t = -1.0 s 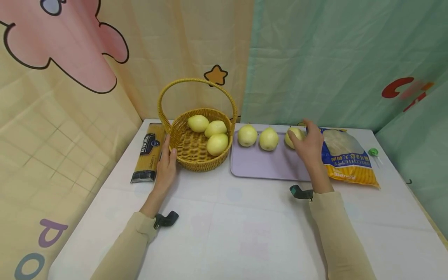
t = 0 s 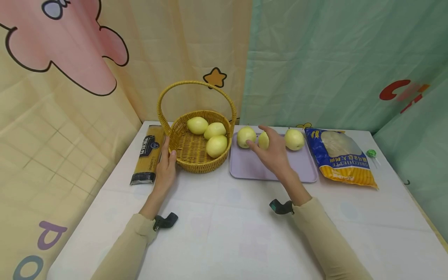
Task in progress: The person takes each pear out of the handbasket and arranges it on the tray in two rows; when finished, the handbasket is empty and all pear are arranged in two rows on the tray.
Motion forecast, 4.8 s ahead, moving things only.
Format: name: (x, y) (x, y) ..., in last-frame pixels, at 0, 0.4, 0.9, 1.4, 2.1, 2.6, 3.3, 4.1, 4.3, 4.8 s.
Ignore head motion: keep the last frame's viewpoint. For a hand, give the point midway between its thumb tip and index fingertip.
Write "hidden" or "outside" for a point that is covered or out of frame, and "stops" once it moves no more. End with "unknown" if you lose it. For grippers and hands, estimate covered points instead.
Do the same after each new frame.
pale yellow pear: (216, 146) (216, 146) (216, 146) (216, 146) (216, 145) (214, 145) (206, 146) (190, 151) stops
right hand: (252, 134) (239, 141) (220, 142) (210, 137) (208, 139) (207, 139) (201, 143) (186, 148) stops

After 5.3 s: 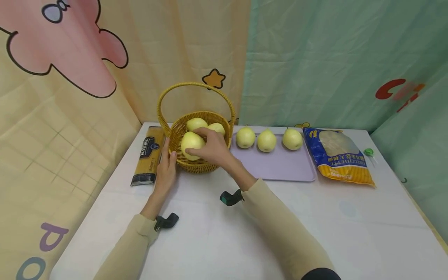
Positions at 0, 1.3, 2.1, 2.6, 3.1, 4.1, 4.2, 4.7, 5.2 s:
pale yellow pear: (193, 145) (236, 153) (240, 162) stops
right hand: (187, 141) (233, 148) (239, 157) (239, 159) (242, 150) (245, 136) (244, 136) (237, 140) (226, 145)

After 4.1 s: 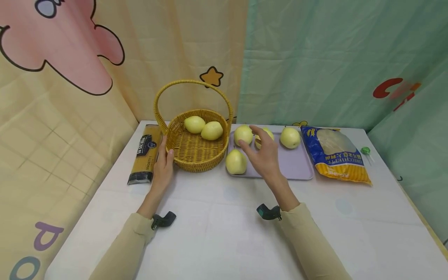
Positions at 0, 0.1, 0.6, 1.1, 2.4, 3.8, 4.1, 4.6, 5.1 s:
pale yellow pear: (211, 131) (211, 131) (211, 131) (211, 131) (211, 129) (201, 136) (200, 139) stops
right hand: (243, 134) (242, 135) (235, 138) (224, 143) (202, 124) (199, 133) (197, 138) stops

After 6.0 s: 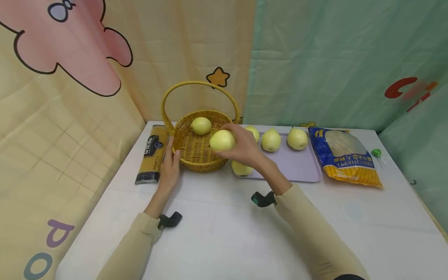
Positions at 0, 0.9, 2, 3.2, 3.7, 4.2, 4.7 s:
pale yellow pear: (223, 142) (264, 155) (273, 165) stops
right hand: (216, 142) (258, 153) (269, 161) (277, 163) (278, 160) (281, 148) (275, 143)

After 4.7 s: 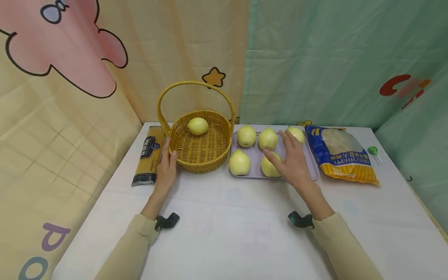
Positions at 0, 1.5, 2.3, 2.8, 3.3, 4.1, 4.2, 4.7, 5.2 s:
right hand: (272, 142) (222, 141) (203, 129) (199, 125) (195, 121) (193, 123) (193, 124) (192, 125) (191, 128)

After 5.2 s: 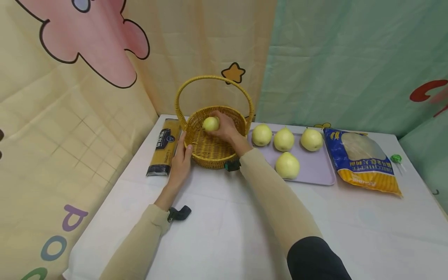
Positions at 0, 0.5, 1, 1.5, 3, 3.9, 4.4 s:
pale yellow pear: (211, 124) (210, 126) (210, 128) (214, 126) (250, 137) (312, 146) (326, 159)
right hand: (207, 123) (207, 125) (206, 127) (209, 127) (247, 136) (309, 141) (325, 152)

